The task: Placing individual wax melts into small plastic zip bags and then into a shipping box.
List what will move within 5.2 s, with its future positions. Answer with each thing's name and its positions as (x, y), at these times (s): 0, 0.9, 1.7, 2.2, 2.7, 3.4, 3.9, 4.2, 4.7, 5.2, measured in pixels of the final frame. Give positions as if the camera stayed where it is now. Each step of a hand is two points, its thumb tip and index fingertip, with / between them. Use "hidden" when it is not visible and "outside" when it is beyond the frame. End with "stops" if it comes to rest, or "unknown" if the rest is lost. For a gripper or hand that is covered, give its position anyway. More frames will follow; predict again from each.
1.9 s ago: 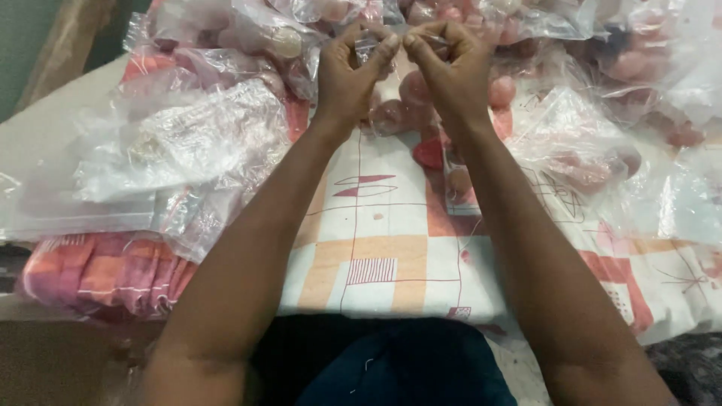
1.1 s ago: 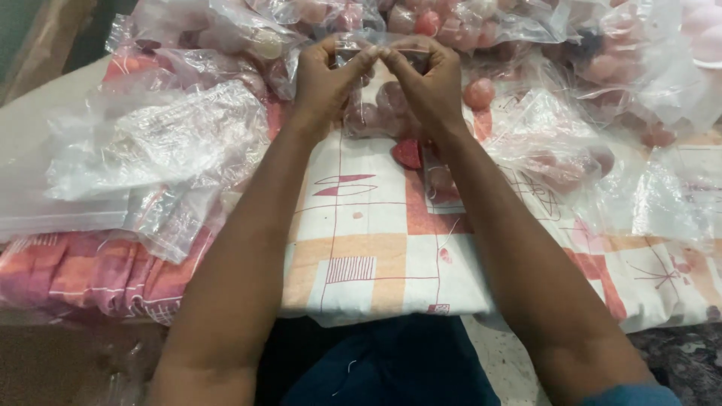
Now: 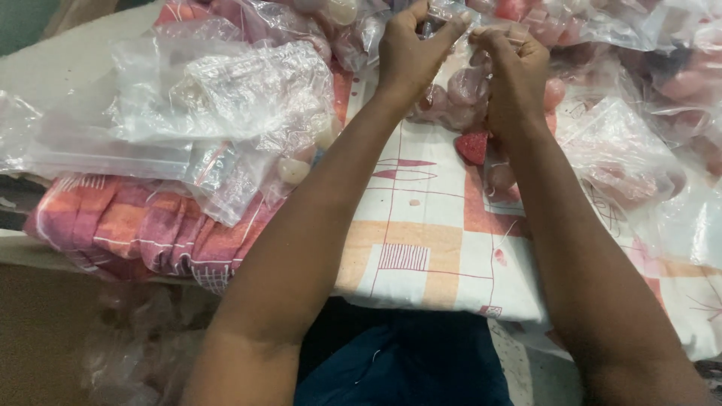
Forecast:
zip bag of pink wax melts: (451, 79) (454, 74) (463, 64) (441, 47) (440, 35) (384, 55) (174, 325) (159, 372) (201, 356) hidden
left hand: (467, 18)/(448, 32) (456, 5)/(443, 26) outside/(438, 9) outside outside outside/(375, 2) (120, 341)/(104, 333) (100, 382)/(98, 377) (189, 362)/(190, 350) (318, 176)/(307, 167)
right hand: (486, 34)/(478, 37) (499, 28)/(493, 35) (505, 10)/(520, 43) (508, 2)/(505, 32) (493, 4)/(509, 42) (411, 56)/(434, 99) (226, 265)/(214, 250) (159, 322)/(150, 312) (201, 339)/(198, 334) (336, 177)/(327, 163)

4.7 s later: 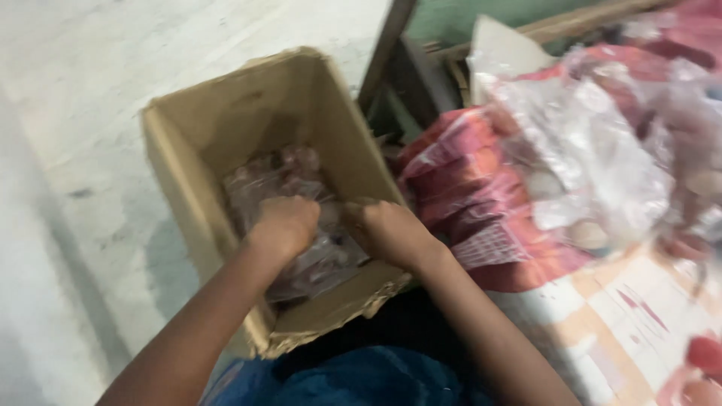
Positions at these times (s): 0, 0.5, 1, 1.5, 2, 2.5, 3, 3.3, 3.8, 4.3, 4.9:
clear zip bag for mixed-colour wax melts: (604, 180) (604, 180) (609, 211) outside outside outside outside outside outside outside outside
cream dome wax melt: (587, 235) hidden hidden hidden (713, 341) outside (719, 360) (709, 355) (684, 315) (656, 332) outside
small blue wax melt: hidden hidden (576, 238) (627, 282) (687, 333) (707, 343) (702, 342) (694, 334) hidden hidden hidden
left hand: (306, 228)/(309, 221) (602, 236)/(602, 224) (608, 221)/(652, 155) outside outside outside outside outside outside outside outside
right hand: (350, 228)/(349, 222) (608, 249)/(624, 237) (694, 304)/(707, 300) outside outside outside outside outside outside (699, 319)/(707, 325) outside

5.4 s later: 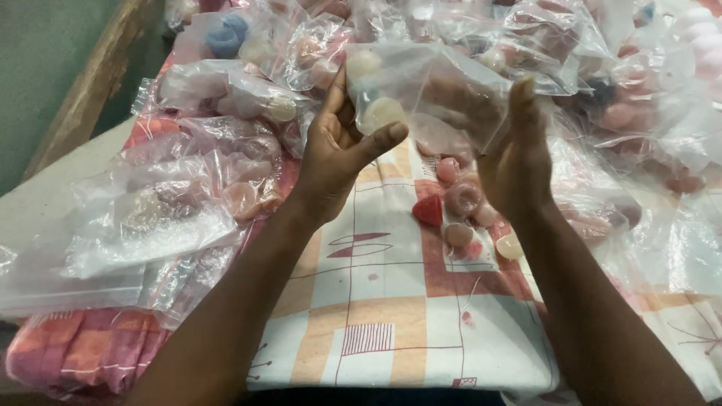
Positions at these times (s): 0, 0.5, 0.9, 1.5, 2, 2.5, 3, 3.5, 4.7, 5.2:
clear zip bag for mixed-colour wax melts: (426, 99) (438, 146) (419, 145) (381, 108) (382, 130) (347, 165) (360, 248) (355, 197) (357, 232) (360, 235)
cream dome wax melt: (381, 116) (417, 159) (410, 155) (400, 284) (400, 284) (400, 284) (400, 284) (396, 282) (360, 244) (362, 229)
pink round wax melt: hidden hidden hidden hidden hidden hidden (426, 139) (426, 139) (426, 139) (439, 148)
left hand: (397, 133)/(358, 61) (435, 189)/(404, 66) (412, 160)/(388, 51) (326, 103)/(328, 38) (305, 94)/(309, 58) (298, 95)/(331, 55) (373, 198)/(397, 162) (351, 167)/(359, 164) (381, 192)/(387, 188) (386, 189)/(393, 183)
right hand: (523, 88)/(467, 75) (482, 99)/(470, 81) (492, 84)/(477, 93) (470, 114)/(435, 102) (447, 128)/(441, 107) (409, 162)/(409, 154) (413, 201)/(403, 204) (416, 280)/(404, 240) (442, 133)/(436, 118) (442, 150)/(441, 128)

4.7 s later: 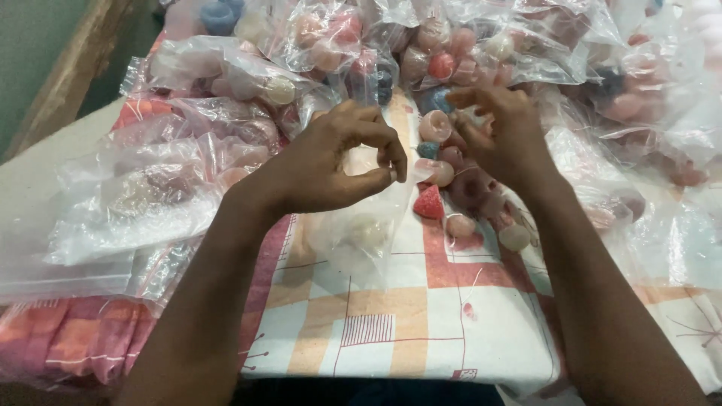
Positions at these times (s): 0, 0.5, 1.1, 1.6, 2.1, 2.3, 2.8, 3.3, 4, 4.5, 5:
clear zip bag for mixed-colour wax melts: (361, 220) (364, 223) (373, 226) (379, 221) (371, 225) (375, 224) (377, 222) (371, 221) (407, 162) (420, 147) (413, 154)
cream dome wax melt: (367, 231) (369, 216) (367, 260) (374, 258) (374, 257) (370, 258) (373, 254) (370, 254) (410, 206) (409, 196) (406, 200)
small blue wax melt: (428, 149) (428, 149) (428, 149) (428, 149) (428, 149) (428, 149) (433, 150) (397, 194) (386, 206) (388, 198) (392, 204)
pink round wax melt: (435, 125) (446, 135) (391, 235) (366, 214) (362, 218) (359, 218) (366, 215) (362, 216) (374, 178) (383, 165) (380, 181)
small pink round wax melt: (451, 157) (451, 157) (451, 157) (460, 165) (417, 182) (391, 233) (393, 230) (391, 230) (415, 176) (425, 166) (426, 169)
left hand: (387, 179)/(393, 175) (392, 176)/(400, 170) (409, 188)/(416, 163) (407, 175)/(413, 157) (408, 176)/(416, 157) (407, 176)/(413, 157) (410, 174)/(415, 157) (412, 171)/(417, 157) (374, 128)/(352, 129) (376, 123)/(375, 114) (381, 112)/(377, 67)
right hand: (449, 120)/(443, 105) (447, 138)/(447, 115) (460, 108)/(450, 111) (453, 170)/(430, 142) (436, 133)/(420, 156) (438, 130)/(432, 131) (431, 151)/(430, 138) (453, 119)/(427, 137) (461, 141)/(457, 139) (496, 133)/(499, 125) (488, 107)/(486, 77)

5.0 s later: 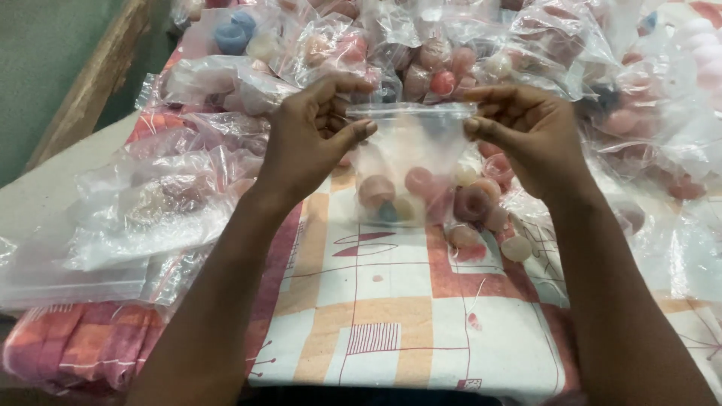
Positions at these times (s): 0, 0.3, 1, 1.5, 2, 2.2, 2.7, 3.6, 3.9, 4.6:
clear zip bag for mixed-colour wax melts: (408, 167) (401, 169) (402, 172) (393, 169) (391, 171) (387, 170) (392, 172) (386, 176) (387, 180) (392, 172)
cream dome wax melt: (402, 210) (408, 208) (410, 203) (401, 193) (394, 194) (392, 189) (396, 188) (394, 190) (392, 192) (395, 182)
small blue wax melt: (387, 212) (382, 212) (382, 208) (375, 199) (364, 204) (361, 201) (362, 199) (356, 203) stops
pink round wax melt: (376, 192) (375, 195) (378, 190) (367, 181) (363, 186) (358, 181) hidden hidden hidden hidden
small pink round wax melt: (420, 180) (417, 177) (419, 175) (405, 170) (391, 174) (387, 173) hidden hidden hidden hidden
left hand: (378, 127)/(374, 85) (370, 128)/(371, 106) (379, 136)/(363, 121) (366, 132)/(367, 122) (353, 131)/(356, 128) (370, 132)/(351, 133) (383, 144)/(378, 134) (388, 145)/(382, 137) (392, 146)/(381, 136) (392, 140)/(382, 130)
right hand: (479, 122)/(476, 94) (457, 132)/(452, 119) (461, 128)/(456, 117) (435, 133)/(435, 123) (438, 130)/(432, 129) (434, 133)/(431, 135) (404, 141)/(418, 130) (407, 150)/(406, 133) (404, 153)/(409, 147) (411, 147)/(415, 146)

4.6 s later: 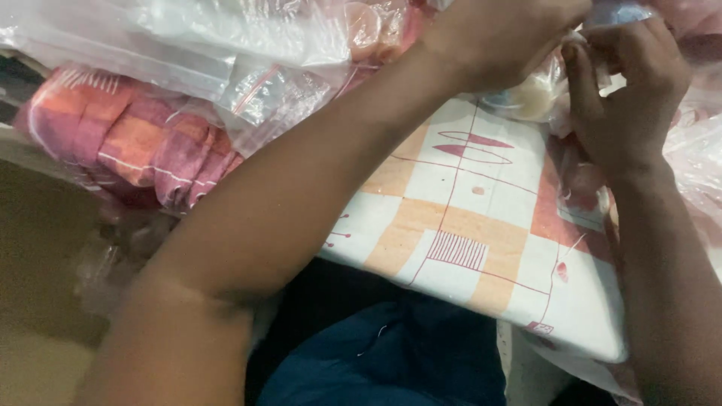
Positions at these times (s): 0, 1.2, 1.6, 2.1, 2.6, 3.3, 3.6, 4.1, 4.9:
clear zip bag for mixed-colour wax melts: (536, 85) (539, 76) (543, 77) (539, 72) (539, 72) (540, 77) (547, 65) (206, 300) (136, 343)
cream dome wax melt: (530, 99) (537, 87) (544, 85) (541, 85) (542, 83) (540, 88) (533, 80) hidden hidden
small blue wax melt: (499, 100) (503, 85) (510, 83) (508, 82) (508, 80) (506, 84) (503, 76) hidden hidden
left hand: (567, 40)/(563, 20) (575, 24)/(577, 7) (577, 20)/(579, 5) (574, 16)/(579, 2) (577, 17)/(581, 3) (578, 22)/(578, 10) (599, 4)/outside (184, 287)/(199, 243) (109, 289)/(99, 275)
right hand: (583, 61)/(591, 61) (585, 48)/(601, 44) (585, 38)/(601, 40) (584, 37)/(600, 37) (582, 35)/(599, 37) (580, 37)/(598, 37) (603, 17)/(623, 20) (238, 268)/(194, 245) (132, 286)/(112, 269)

